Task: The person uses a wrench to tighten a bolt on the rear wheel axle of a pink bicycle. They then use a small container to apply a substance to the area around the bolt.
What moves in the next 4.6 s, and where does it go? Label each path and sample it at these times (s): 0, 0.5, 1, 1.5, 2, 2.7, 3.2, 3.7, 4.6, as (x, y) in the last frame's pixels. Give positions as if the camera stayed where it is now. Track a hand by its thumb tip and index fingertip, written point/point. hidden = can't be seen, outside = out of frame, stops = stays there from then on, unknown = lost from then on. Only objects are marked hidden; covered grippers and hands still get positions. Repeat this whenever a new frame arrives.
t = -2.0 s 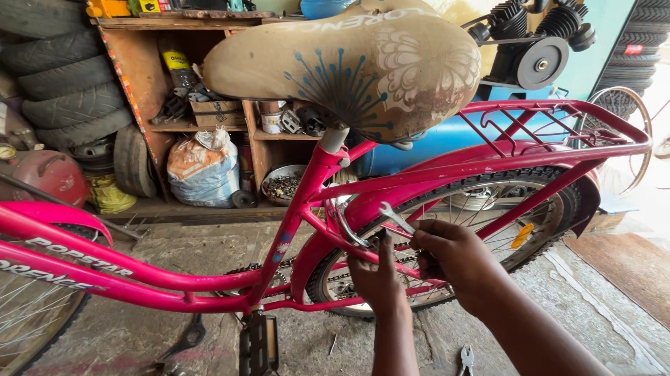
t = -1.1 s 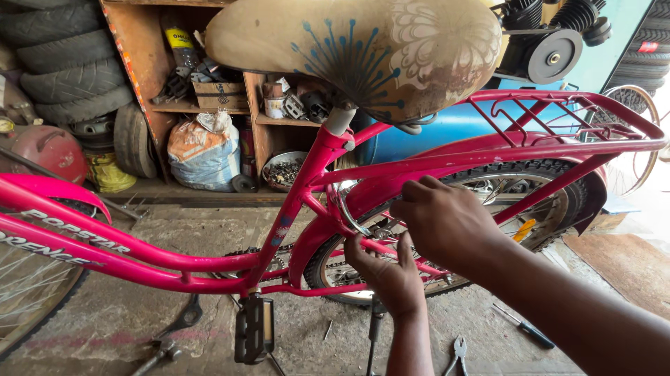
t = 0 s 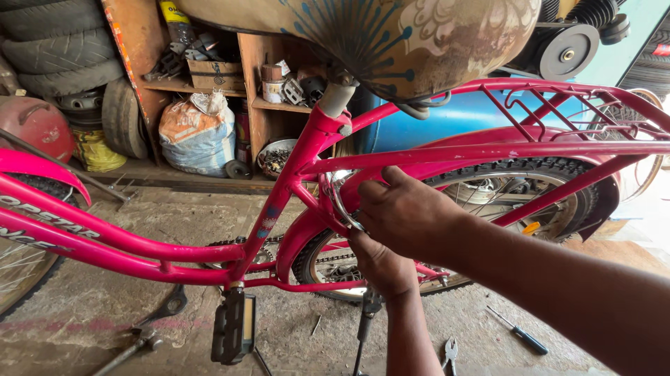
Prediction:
left hand: (395, 220)/(371, 222) (381, 228)/(365, 221) (334, 228)/(339, 228) (350, 215)/(377, 221) (364, 217)/(388, 220) (360, 243)/(388, 241) (360, 228)/(397, 219) (365, 226)/(390, 206) (368, 225)/(397, 216)
right hand: (385, 230)/(375, 217) (391, 231)/(390, 220) (394, 250)/(394, 244) (384, 255)/(385, 245) (388, 253)/(392, 259) (404, 268)/(402, 266) (410, 225)/(405, 214) (396, 230)/(403, 223) (400, 222)/(409, 225)

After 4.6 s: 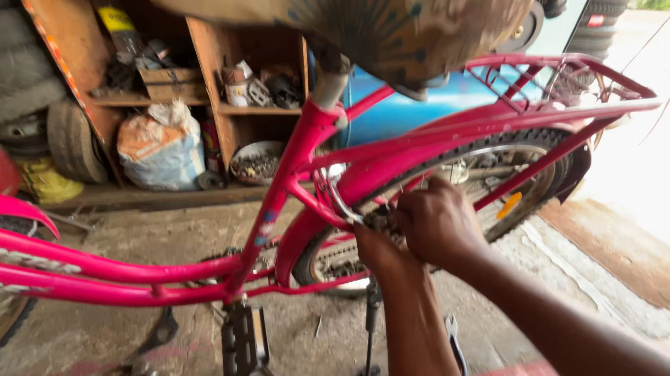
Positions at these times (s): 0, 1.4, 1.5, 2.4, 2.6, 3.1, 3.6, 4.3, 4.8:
small silver wrench: hidden hidden hidden hidden hidden (414, 210) (432, 240) (399, 226) (343, 211)
left hand: (358, 217)/(385, 205) (359, 221)/(383, 208) (359, 218)/(382, 204) (361, 206)/(376, 185) (351, 213)/(375, 194) (381, 229)/(357, 240) (360, 223)/(356, 226) (369, 224)/(344, 212) (359, 235)/(358, 224)
right hand: (391, 210)/(399, 212) (404, 219)/(393, 203) (395, 221)/(393, 208) (382, 217)/(385, 209) (377, 215)/(378, 203) (424, 212)/(425, 211) (437, 246)/(438, 239) (410, 239)/(403, 224) (358, 218)/(347, 208)

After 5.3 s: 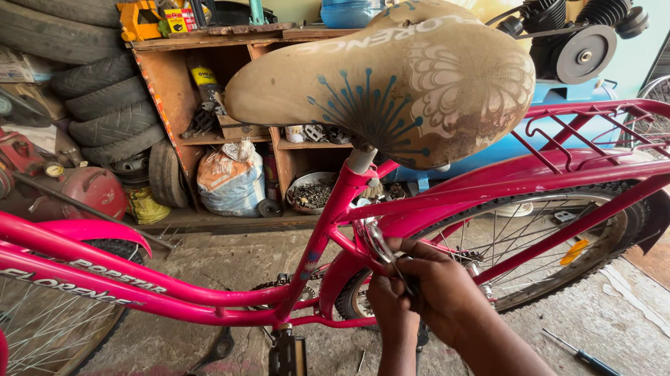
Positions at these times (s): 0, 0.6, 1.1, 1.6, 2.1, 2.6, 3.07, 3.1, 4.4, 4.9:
small silver wrench: (386, 255) (374, 252) (382, 246) (376, 252) (365, 248) (492, 345) outside outside outside hidden
amber oil bottle with dark nozzle: hidden hidden hidden hidden hidden hidden outside outside (547, 303) (386, 294)
left hand: (406, 271)/(405, 264) (393, 264)/(400, 255) (404, 262)/(410, 260) (406, 266)/(410, 264) (408, 263)/(408, 261) (401, 269)/(396, 269) (477, 316)/(474, 317) (492, 323)/(487, 323) (437, 306)/(422, 296) (319, 246)/(328, 252)
right hand: (402, 260)/(390, 246) (384, 249)/(382, 237) (397, 249)/(387, 243) (387, 261)/(372, 264) (367, 257)/(355, 262) (498, 358)/(497, 366) outside outside (533, 343)/(553, 291) (387, 268)/(379, 276)

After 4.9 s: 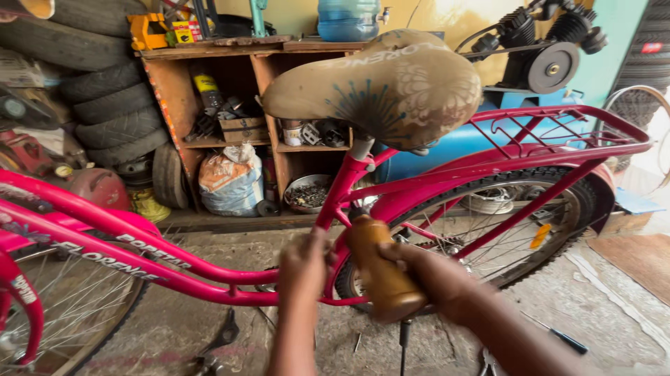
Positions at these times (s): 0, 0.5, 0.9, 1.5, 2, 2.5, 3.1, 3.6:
amber oil bottle with dark nozzle: (381, 266) (305, 252) (312, 250) (313, 238) (315, 238) (312, 241) (316, 270) (422, 223)
left hand: (320, 234)/(328, 240) (257, 280)/(257, 270) (245, 286)/(246, 278) (266, 282)/(265, 286) (273, 281)/(273, 285) (271, 283)/(274, 276) (274, 265)/(279, 267) (339, 211)/(344, 214)
right hand: (381, 248)/(374, 258) (329, 246)/(294, 242) (334, 243)/(297, 241) (333, 228)/(294, 231) (336, 226)/(298, 225) (331, 230)/(300, 229) (330, 252)/(302, 265) (431, 249)/(443, 221)

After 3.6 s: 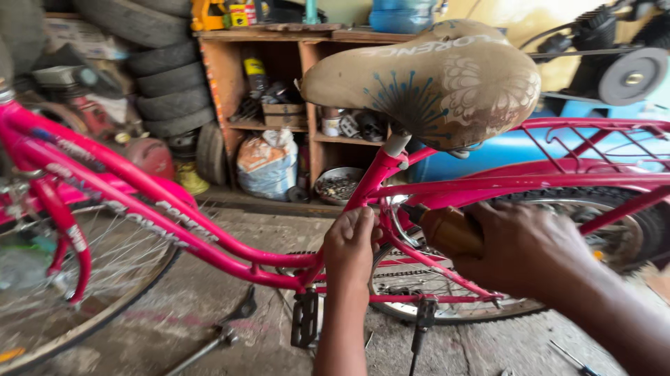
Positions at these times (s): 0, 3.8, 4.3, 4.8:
amber oil bottle with dark nozzle: (451, 231) hidden (458, 133) (467, 149)
right hand: (458, 259)/(476, 232) (421, 167)/(408, 136) (450, 151)/(475, 122) (462, 173)/(491, 137)

